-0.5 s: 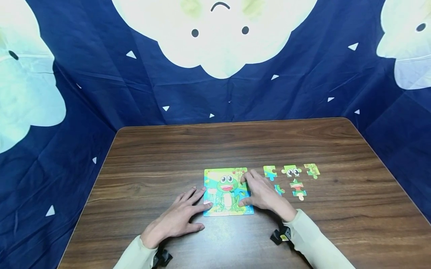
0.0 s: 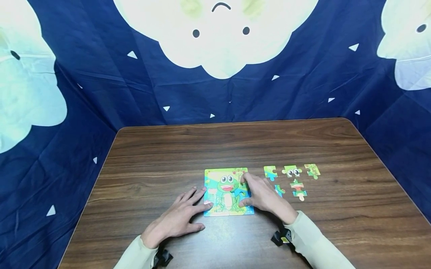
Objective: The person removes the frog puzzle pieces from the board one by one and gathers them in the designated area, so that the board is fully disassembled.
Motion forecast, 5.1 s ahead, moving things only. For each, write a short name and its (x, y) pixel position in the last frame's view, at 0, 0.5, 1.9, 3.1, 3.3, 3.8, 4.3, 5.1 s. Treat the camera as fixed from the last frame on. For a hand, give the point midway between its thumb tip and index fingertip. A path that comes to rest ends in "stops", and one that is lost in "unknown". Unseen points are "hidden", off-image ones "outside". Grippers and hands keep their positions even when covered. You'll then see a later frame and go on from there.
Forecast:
blue and green puzzle piece: (240, 191) (240, 191) (248, 186) (282, 183) (287, 182) (302, 182) (313, 183) (320, 189)
right hand: (234, 195) (234, 195) (243, 187) (277, 184) (283, 183) (298, 182) (309, 184) (316, 190)

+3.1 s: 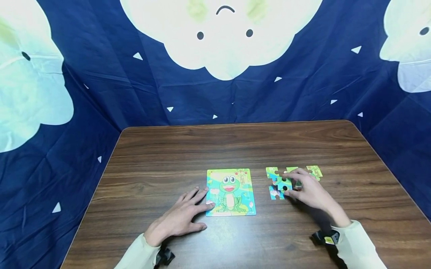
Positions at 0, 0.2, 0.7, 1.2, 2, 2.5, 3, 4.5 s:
blue and green puzzle piece: (284, 184) (290, 183) (304, 183) (315, 184) (322, 190) stops
right hand: (279, 185) (285, 184) (300, 184) (311, 185) (318, 191) stops

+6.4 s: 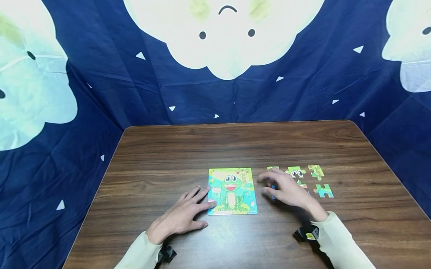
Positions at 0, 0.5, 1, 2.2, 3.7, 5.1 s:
right hand: (255, 185) (234, 190) (222, 196) (211, 201) stops

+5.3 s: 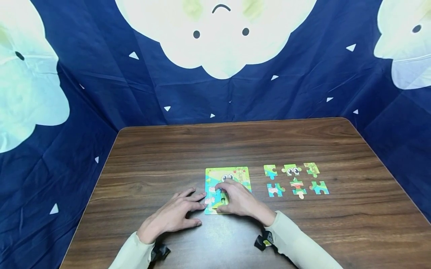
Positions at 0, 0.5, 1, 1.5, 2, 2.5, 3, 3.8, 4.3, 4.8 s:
blue and yellow corner puzzle piece: (218, 200) (224, 198) (232, 197) (246, 199) (257, 202) (268, 206) (276, 213) (283, 214) stops
right hand: (209, 201) (216, 200) (227, 198) (238, 200) (249, 203) (260, 207) (267, 214) (274, 216) stops

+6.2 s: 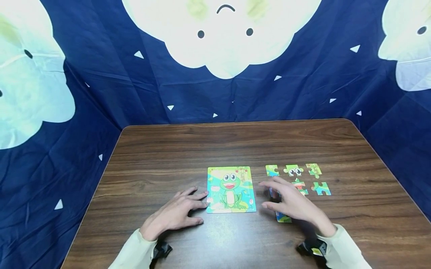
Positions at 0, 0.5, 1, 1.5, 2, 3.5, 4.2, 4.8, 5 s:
green frog belly puzzle piece: (231, 203) (231, 203) (231, 203) (231, 203) (230, 203) (230, 202) (231, 200) (238, 200) (240, 200)
right hand: (255, 196) (229, 196) (220, 201) (220, 205) (220, 205) (220, 206) (221, 204) (228, 203) (230, 202)

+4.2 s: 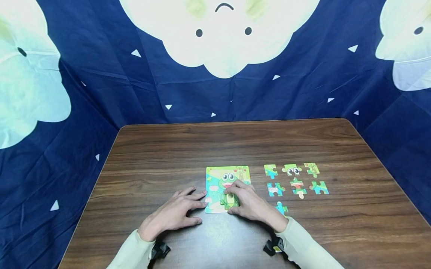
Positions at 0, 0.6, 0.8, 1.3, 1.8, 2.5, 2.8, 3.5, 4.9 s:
green frog belly puzzle piece: (230, 200) (236, 199) (239, 199) (249, 199) (268, 200) (294, 203) (299, 206) (307, 211) (306, 213)
right hand: (220, 204) (227, 203) (229, 202) (238, 201) (258, 202) (283, 206) (289, 209) (297, 214) (296, 217)

